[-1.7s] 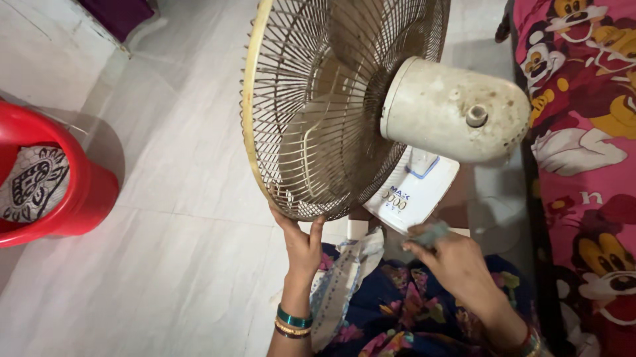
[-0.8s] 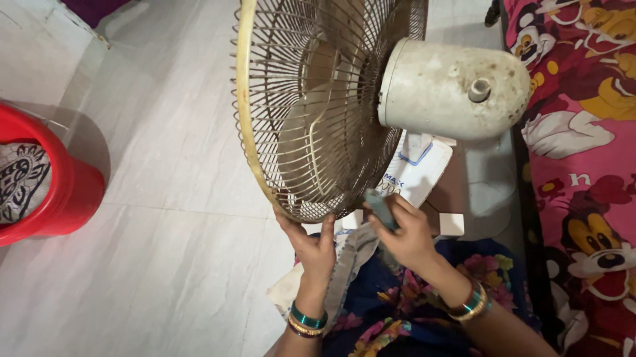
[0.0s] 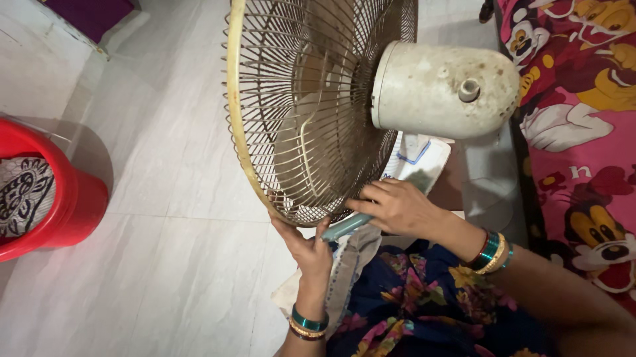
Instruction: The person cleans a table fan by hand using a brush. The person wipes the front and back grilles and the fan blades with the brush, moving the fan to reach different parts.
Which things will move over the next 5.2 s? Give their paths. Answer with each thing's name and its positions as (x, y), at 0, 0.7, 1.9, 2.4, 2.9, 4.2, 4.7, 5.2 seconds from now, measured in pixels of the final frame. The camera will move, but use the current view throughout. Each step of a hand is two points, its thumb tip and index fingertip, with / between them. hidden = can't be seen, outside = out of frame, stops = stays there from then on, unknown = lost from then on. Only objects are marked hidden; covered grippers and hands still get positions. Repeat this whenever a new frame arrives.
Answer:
table fan: (366, 87) (367, 87) (369, 88) (368, 89) (367, 89) (372, 99) (351, 105) (353, 100)
teal-handled paintbrush: (363, 216) (369, 210) (366, 208) (383, 211) (376, 208) (406, 235) (480, 241) (432, 275)
left hand: (326, 219)/(270, 210) (327, 216)/(273, 202) (331, 220)/(271, 208) (330, 219)/(269, 208) (327, 217)/(267, 206) (309, 229)/(276, 209) (308, 235)/(255, 215) (308, 232)/(257, 215)
right hand: (369, 221)/(349, 203) (362, 216)/(354, 202) (357, 209)/(363, 202) (365, 211)/(372, 210) (362, 210)/(368, 201) (384, 224)/(381, 221) (450, 228)/(447, 220) (412, 259)/(406, 254)

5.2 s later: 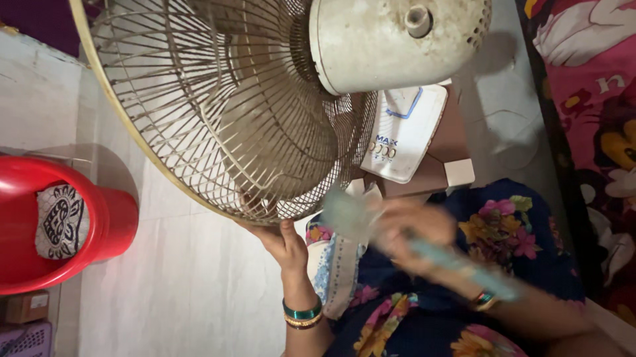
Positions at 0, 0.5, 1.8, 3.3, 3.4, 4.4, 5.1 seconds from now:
table fan: (303, 64) (299, 62) (302, 53) (279, 67) stops
teal-handled paintbrush: (412, 243) (395, 234) (449, 155) (402, 204) (414, 187) (414, 182) (382, 212)
left hand: (285, 217)/(233, 210) (300, 205)/(230, 207) (248, 205)/(149, 216) (265, 218)/(188, 197) (266, 220)/(187, 198) (267, 219)/(188, 198) (272, 217)/(188, 198)
right hand: (389, 230)/(385, 225) (366, 225)/(366, 221) (429, 147)/(429, 126) (373, 203)/(366, 192) (385, 188)/(378, 176) (388, 182)/(382, 166) (370, 218)/(358, 209)

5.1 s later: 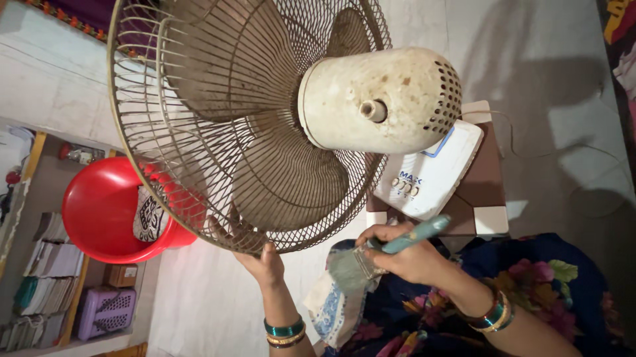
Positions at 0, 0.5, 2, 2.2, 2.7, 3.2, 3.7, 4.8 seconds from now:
table fan: (296, 111) (293, 109) (295, 114) (293, 109) (296, 113) (275, 127) (250, 141) (257, 165)
teal-handled paintbrush: (385, 249) (388, 243) (404, 212) (378, 281) (333, 281) (349, 237) (177, 240) (52, 270)
left hand: (270, 244)/(212, 218) (269, 240)/(214, 219) (286, 237)/(229, 218) (289, 234)/(235, 215) (299, 231)/(239, 218) (290, 237)/(237, 215) (281, 241)/(228, 219) (281, 239)/(228, 218)
right hand: (372, 254)/(362, 243) (371, 248)/(364, 237) (383, 206)/(385, 190) (363, 272)/(364, 253) (319, 268)/(319, 253) (357, 242)/(361, 226) (157, 223)/(148, 206) (44, 283)/(48, 250)

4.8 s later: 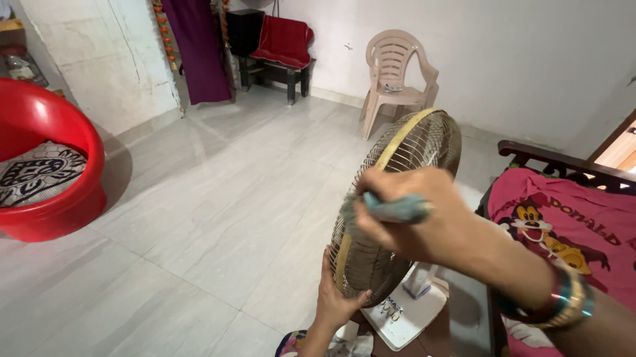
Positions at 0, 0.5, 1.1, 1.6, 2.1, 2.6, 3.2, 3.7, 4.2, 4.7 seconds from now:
table fan: (402, 233) (403, 229) (412, 216) (413, 221) (417, 220) (420, 225) (423, 224) (423, 220) (430, 223) (420, 219)
teal-handled paintbrush: (378, 208) (378, 215) (420, 263) (431, 292) (451, 309) (441, 319) (453, 321) (461, 320) (456, 327) (388, 333)
left hand: (370, 291)/(324, 247) (368, 291)/(323, 244) (374, 290)/(324, 243) (374, 290)/(326, 244) (373, 293)/(323, 248) (374, 295)/(327, 248) (378, 295)/(328, 247) (379, 299)/(325, 248) (380, 300)/(332, 249) (367, 302)/(317, 257)
right hand: (365, 210)/(376, 194) (371, 215)/(368, 199) (424, 263)/(412, 259) (427, 282)/(407, 262) (445, 316)/(433, 289) (435, 316)/(434, 294) (444, 320)/(440, 298) (440, 315)/(438, 297) (447, 324)/(443, 305) outside/(390, 345)

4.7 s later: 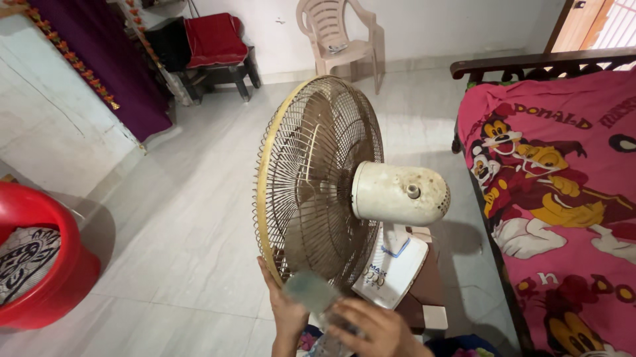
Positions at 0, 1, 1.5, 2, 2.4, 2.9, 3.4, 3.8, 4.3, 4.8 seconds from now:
table fan: (346, 188) (335, 201) (343, 195) (339, 196) (343, 200) (343, 201) (342, 199) (341, 201) (343, 198) (346, 197)
teal-handled paintbrush: (333, 312) (411, 288) (339, 331) (365, 305) (321, 321) (327, 333) (354, 330) (405, 281) (377, 321) (355, 334)
left hand: (317, 288)/(260, 263) (333, 293)/(251, 261) (309, 287)/(276, 269) (296, 302)/(264, 284) (293, 308)/(265, 283) (268, 294)/(275, 274) (282, 306)/(256, 279) (280, 303)/(256, 279) (281, 304)/(258, 278) (281, 299)/(262, 271)
right hand: (351, 337)/(334, 325) (407, 295)/(412, 276) outside/(344, 341) (364, 318)/(357, 314) outside (341, 354)/(333, 345) (343, 341)/(340, 339) (389, 265)/(387, 265) (361, 313)/(355, 308) (350, 340)/(349, 336)

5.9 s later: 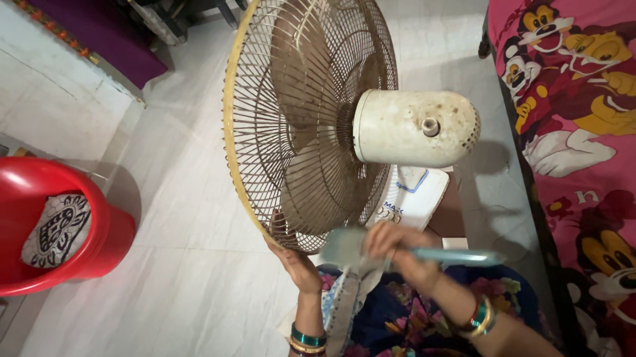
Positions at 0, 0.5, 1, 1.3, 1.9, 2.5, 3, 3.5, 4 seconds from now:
teal-handled paintbrush: (402, 253) (404, 241) (408, 265) (427, 191) (414, 214) (443, 203) (449, 211) (430, 217) (410, 246)
left hand: (286, 253)/(266, 222) (286, 252)/(266, 221) (285, 251)/(264, 221) (285, 249)/(262, 221) (279, 251)/(256, 221) (285, 245)/(260, 219) (283, 215)/(225, 204) (276, 231)/(249, 203) (283, 247)/(252, 211)
right hand: (393, 251)/(386, 252) (396, 238)/(386, 241) (397, 263)/(393, 266) (418, 183)/(412, 179) (406, 209)/(398, 210) (426, 202)/(426, 192) (432, 207)/(434, 192) (421, 214)/(422, 199) (394, 242)/(390, 228)

